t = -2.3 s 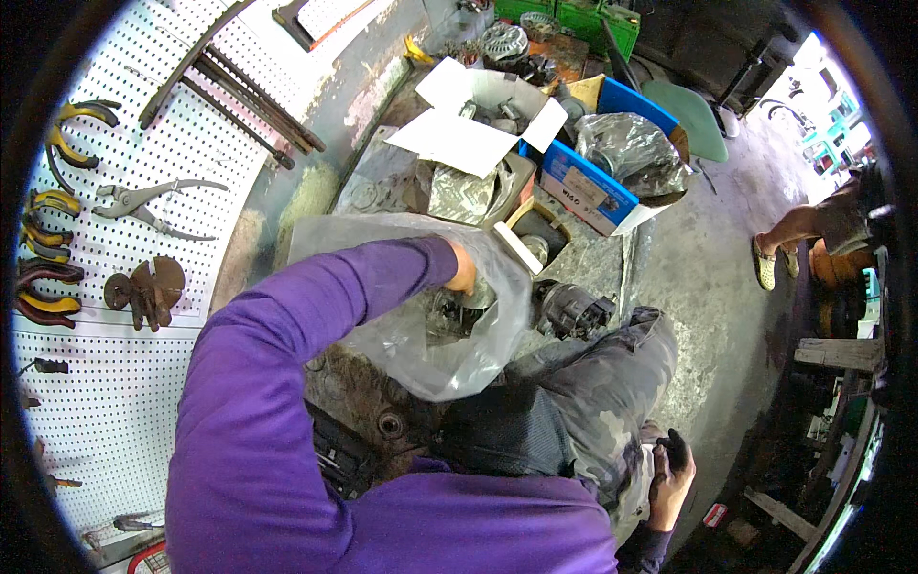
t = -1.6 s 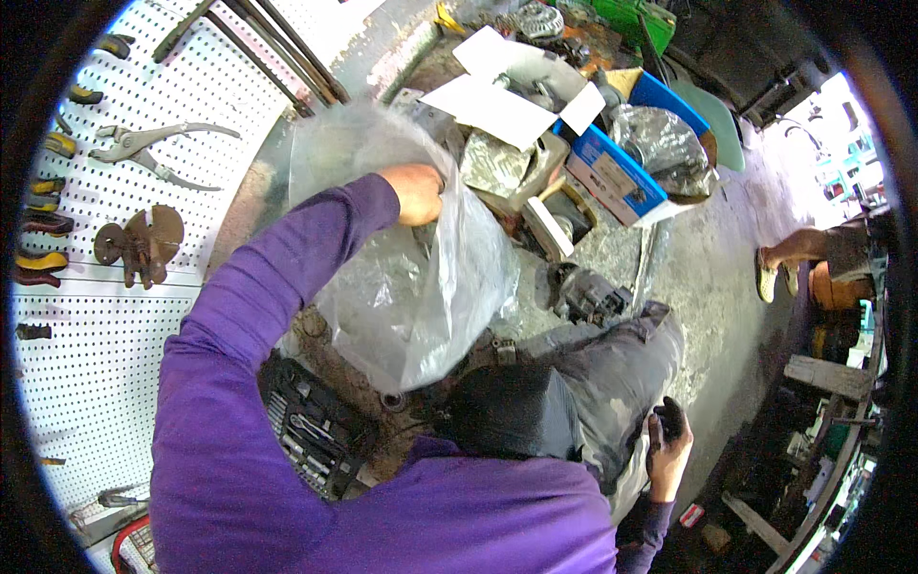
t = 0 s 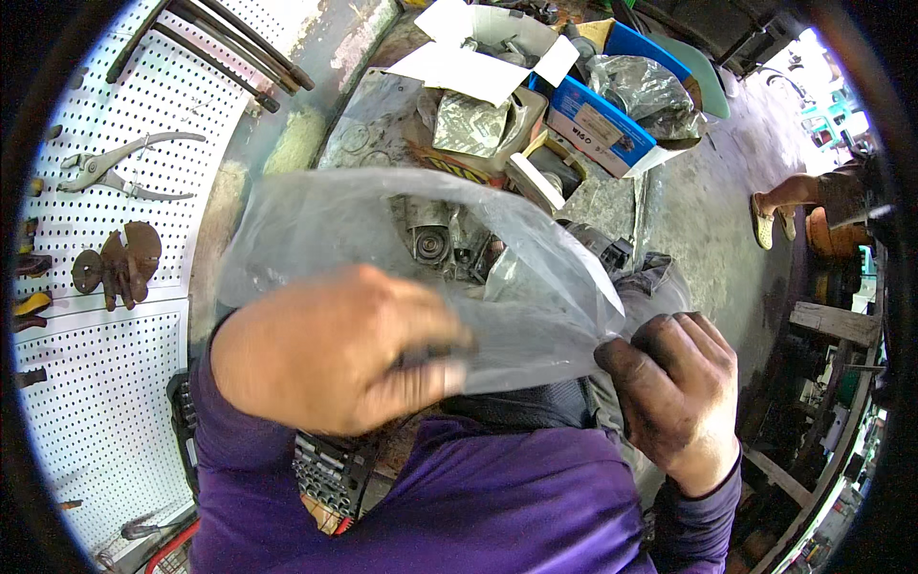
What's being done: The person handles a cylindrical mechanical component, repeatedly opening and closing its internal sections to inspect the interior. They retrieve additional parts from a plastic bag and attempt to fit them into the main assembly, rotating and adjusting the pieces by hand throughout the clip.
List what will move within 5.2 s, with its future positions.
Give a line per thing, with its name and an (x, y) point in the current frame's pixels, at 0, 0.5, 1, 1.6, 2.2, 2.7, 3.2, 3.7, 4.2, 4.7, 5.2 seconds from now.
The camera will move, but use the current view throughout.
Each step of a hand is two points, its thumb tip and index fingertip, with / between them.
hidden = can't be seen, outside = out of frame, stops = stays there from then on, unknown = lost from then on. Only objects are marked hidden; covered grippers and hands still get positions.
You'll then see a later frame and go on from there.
clear plastic bag: (445, 280) (471, 277) (431, 269) (401, 271) (423, 251) (431, 262) (424, 287) (437, 279) (470, 279) (473, 281) (491, 271)
left hand: (435, 375)/(443, 350) (392, 330)/(480, 206) (418, 240)/(425, 225) (412, 224)/(414, 213) (458, 240)/(473, 237) (460, 263)/(484, 234) (398, 258)/(413, 222) (416, 258)/(423, 222) (491, 298)/(502, 263) (475, 293)/(477, 236) (507, 270)/(521, 227)
right hand: (618, 372)/(614, 349) (594, 417)/(579, 376) (573, 410)/(560, 370) (558, 371)/(540, 336) (567, 332)/(554, 296) (576, 322)/(570, 290) (575, 418)/(563, 380) (586, 365)/(585, 319) (618, 371)/(621, 323) (601, 395)/(604, 345) (611, 364)/(613, 326)

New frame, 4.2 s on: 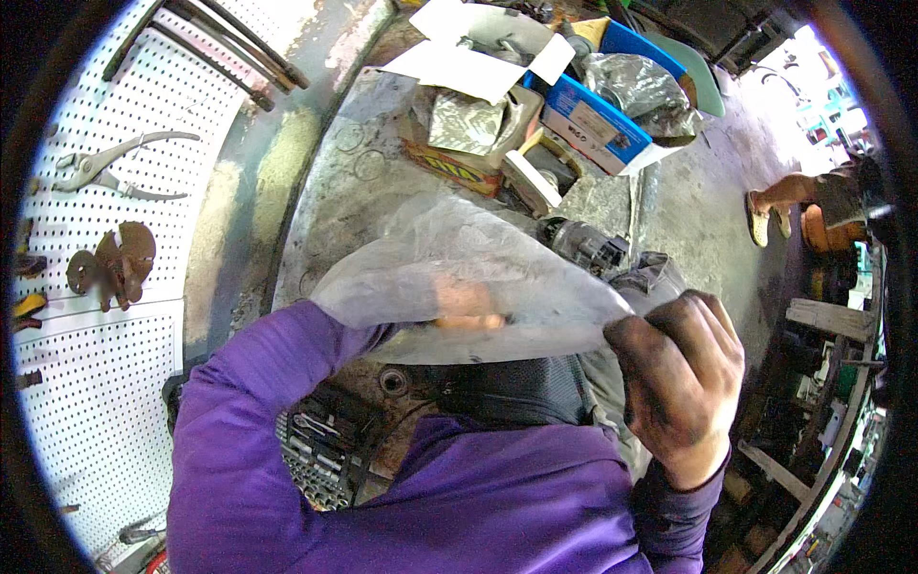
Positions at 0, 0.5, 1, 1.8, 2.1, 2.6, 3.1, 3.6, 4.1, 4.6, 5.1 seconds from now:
clear plastic bag: (466, 283) (469, 285) (488, 275) (462, 301) (457, 250) (527, 268) stops
cylindrical motor armature with shaft: hidden hidden hidden hidden hidden (481, 327) (641, 376) (642, 350) (646, 352) (702, 382) (695, 391)
black starter motor housing: (585, 245) (585, 245) (585, 245) (585, 245) (585, 245) (585, 245) (585, 245) (589, 253) (583, 240) (681, 302) (680, 345)
left hand: (487, 302)/(498, 267) (471, 297)/(472, 239) (503, 273)/(517, 231) (520, 300)/(519, 257) (468, 309)/(457, 265) (513, 340)/(499, 276) (622, 402)/(647, 348) (550, 277)/(579, 222) (568, 264)/(578, 209) (659, 345)/(677, 267) (649, 365)/(689, 315)
right hand: (616, 375)/(619, 327) (599, 399)/(602, 349) (609, 367)/(611, 329) (535, 399)/(534, 375) (513, 338)/(517, 317) (720, 315)/(724, 266) (666, 391)/(644, 353) (670, 363)/(643, 327) (670, 368)/(651, 327) (720, 408)/(710, 362) (707, 417)/(700, 372)

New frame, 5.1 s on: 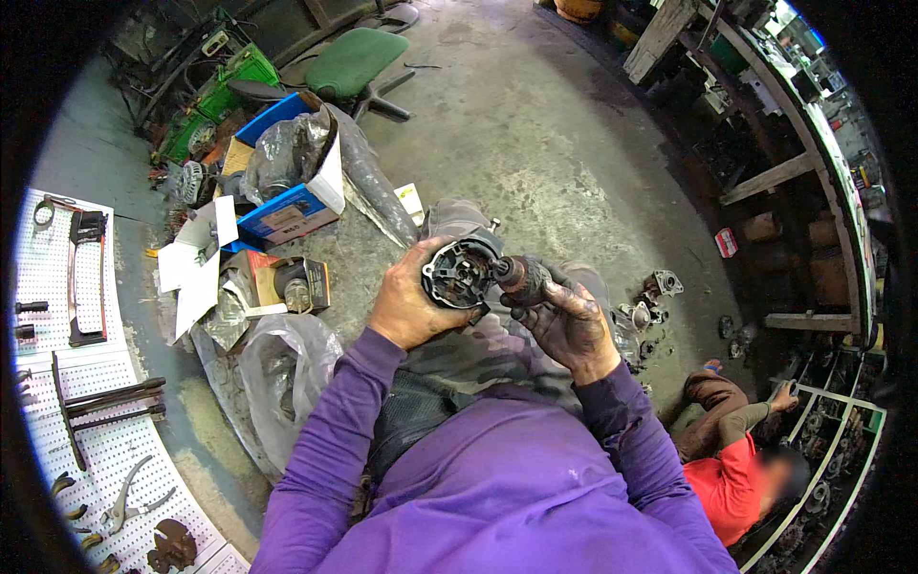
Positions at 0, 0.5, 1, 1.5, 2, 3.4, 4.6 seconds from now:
cylindrical motor armature with shaft: (524, 278) (529, 279) (526, 273) (520, 265) (506, 269) (466, 189) (447, 197)
black starter motor housing: (460, 271) (451, 272) (452, 271) (459, 270) (461, 272) (450, 243) (437, 248)
left hand: (471, 307)/(449, 240) (470, 309)/(442, 241) (469, 308)/(445, 241) (469, 307)/(453, 239) (471, 308)/(457, 239) (466, 257)/(444, 220) (452, 269)/(436, 226)
right hand: (554, 284)/(518, 256) (551, 291)/(540, 255) (524, 297)/(547, 242) (514, 297)/(545, 227) (507, 298)/(523, 229) (477, 185)/(471, 162) (476, 192)/(444, 169)

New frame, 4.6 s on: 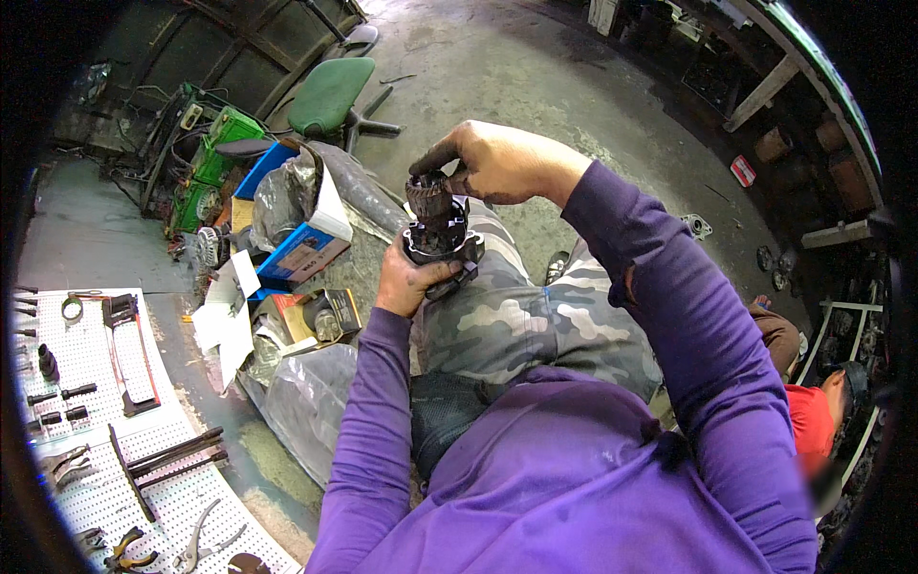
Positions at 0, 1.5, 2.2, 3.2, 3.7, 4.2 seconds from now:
cylindrical motor armature with shaft: (430, 199) (501, 195) (525, 250) stops
black starter motor housing: (440, 250) (449, 262) (442, 275) (442, 270) (440, 270) (431, 267)
left hand: (460, 266)/(436, 229) (479, 298)/(433, 237) (471, 310)/(423, 252) (473, 304)/(423, 248) (470, 303)/(422, 245) (463, 298)/(415, 245)
right hand: (456, 187)/(421, 174) (514, 215)/(520, 163) (554, 243)/(540, 222) stops

